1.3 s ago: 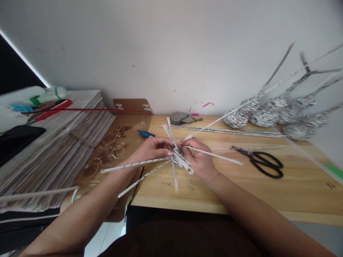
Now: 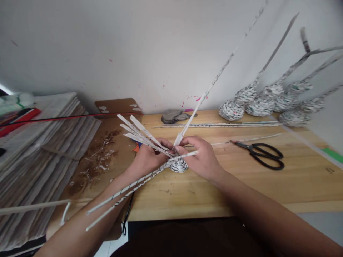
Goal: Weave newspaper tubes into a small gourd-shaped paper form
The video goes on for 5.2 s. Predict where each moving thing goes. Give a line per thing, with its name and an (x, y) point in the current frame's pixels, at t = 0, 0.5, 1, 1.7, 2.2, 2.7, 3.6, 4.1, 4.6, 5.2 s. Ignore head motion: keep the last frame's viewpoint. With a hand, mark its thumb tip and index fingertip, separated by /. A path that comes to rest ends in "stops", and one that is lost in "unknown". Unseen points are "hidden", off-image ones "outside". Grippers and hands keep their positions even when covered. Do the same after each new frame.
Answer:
woven newspaper gourd with protruding tubes: (178, 163) (180, 163) (181, 165) (182, 164) (176, 163) (174, 163) (173, 164) (171, 163) stops
left hand: (177, 154)/(173, 151) (176, 154)/(174, 152) (176, 158)/(179, 158) (181, 161)/(179, 155) (176, 157)/(172, 154) (173, 153)/(170, 153) (171, 153)/(171, 153) (166, 153)/(166, 153) (163, 153)/(165, 151) (169, 152)/(169, 152)
right hand: (177, 147)/(178, 148) (182, 142)/(179, 148) (183, 141)/(183, 146) (179, 148)/(177, 149) (179, 155)/(179, 151) (175, 151)/(176, 153) (174, 153)/(178, 153) (179, 146)/(182, 145) (174, 150)/(174, 158) (172, 154)/(171, 155)

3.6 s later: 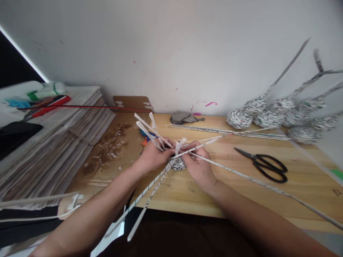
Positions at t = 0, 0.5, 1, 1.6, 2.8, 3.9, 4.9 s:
left hand: (177, 151)/(177, 151) (172, 150)/(172, 150) (170, 149)/(171, 148) (175, 149)/(175, 149) (177, 153)/(176, 152) stops
right hand: (180, 151)/(184, 151) (185, 145)/(188, 144) (180, 148)/(179, 155) (178, 151)/(177, 152) (188, 139)/(184, 143) (179, 149)/(178, 148) (178, 150)/(179, 149)

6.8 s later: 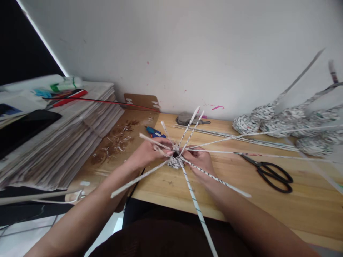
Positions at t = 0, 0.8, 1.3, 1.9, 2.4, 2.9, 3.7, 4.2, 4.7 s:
left hand: (174, 154)/(174, 145) (179, 152)/(180, 151) (181, 154)/(179, 152) (179, 153)/(177, 151) (179, 153)/(178, 152) (181, 153)/(179, 152) (182, 153)/(181, 150) (183, 155)/(183, 154) (181, 157)/(182, 155)
right hand: (179, 149)/(180, 152) (180, 147)/(185, 155) (183, 151)/(186, 154) (178, 154)/(181, 167) (179, 155)/(175, 151) (179, 156)/(178, 154) (186, 143)/(187, 147) (185, 143)/(185, 146) (182, 152)/(189, 162)

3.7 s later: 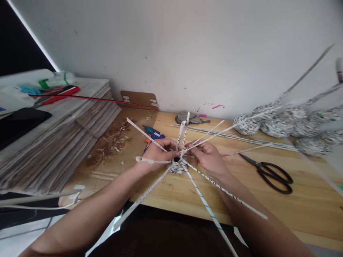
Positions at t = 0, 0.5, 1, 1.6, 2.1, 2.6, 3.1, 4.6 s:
left hand: (182, 154)/(181, 151) (183, 157)/(183, 155) (181, 158)/(182, 156) (186, 160)/(183, 154) (185, 162)/(184, 153) (188, 159)/(181, 154) (185, 161)/(181, 158) unknown
right hand: (186, 144)/(187, 147) (186, 144)/(186, 147) (183, 153)/(190, 164) (186, 159)/(188, 160) (186, 161)/(189, 163) (181, 160)/(184, 157) (183, 153)/(187, 156) (187, 150)/(193, 158)

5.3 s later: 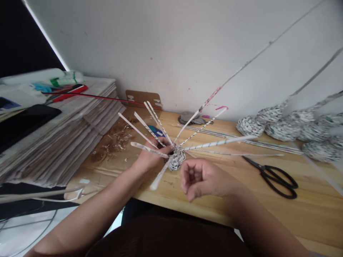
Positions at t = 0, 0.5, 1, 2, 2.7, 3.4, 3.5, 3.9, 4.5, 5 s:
woven newspaper gourd with protruding tubes: (176, 158) (179, 161) (179, 164) (180, 166) (178, 160) (177, 162) (176, 162) (175, 158) (179, 160) (179, 160)
left hand: (176, 147)/(173, 147) (180, 149)/(178, 147) (183, 153)/(180, 151) (184, 155)/(184, 155) (178, 149)/(176, 148) (179, 151)/(178, 145) (177, 149)/(175, 141) (173, 147)/(172, 138) (179, 149)/(176, 140) (179, 164)/(180, 145)
right hand: (183, 192)/(188, 181) (189, 152)/(192, 154) (185, 154)/(185, 152) (186, 152)/(186, 152) (190, 158)/(191, 167) (183, 150)/(185, 155) (180, 155)/(185, 166) (182, 192)/(189, 193) (183, 153)/(180, 154) (182, 151)/(184, 152)

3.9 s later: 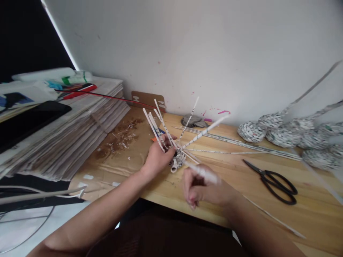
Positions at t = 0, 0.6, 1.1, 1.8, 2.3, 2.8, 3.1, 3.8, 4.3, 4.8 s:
woven newspaper gourd with protruding tubes: (177, 158) (182, 160) (182, 161) (183, 162) (183, 166) (183, 166) (183, 167) (185, 168) stops
left hand: (177, 148)/(175, 139) (182, 150)/(180, 141) (182, 164)/(183, 146) (182, 157)/(180, 150) (182, 157)/(181, 152) (186, 156)/(184, 157) (185, 158)/(184, 158) (187, 158)/(187, 155) (190, 158)/(190, 157) (191, 157)/(190, 156)
right hand: (186, 190)/(192, 192) (186, 154)/(183, 155) (185, 152)/(187, 153) (185, 154)/(187, 156) (186, 157)/(187, 157) (187, 157)/(186, 156) (193, 152)/(193, 154) (201, 146)/(203, 154) (199, 146)/(201, 154) (194, 148)/(198, 155)

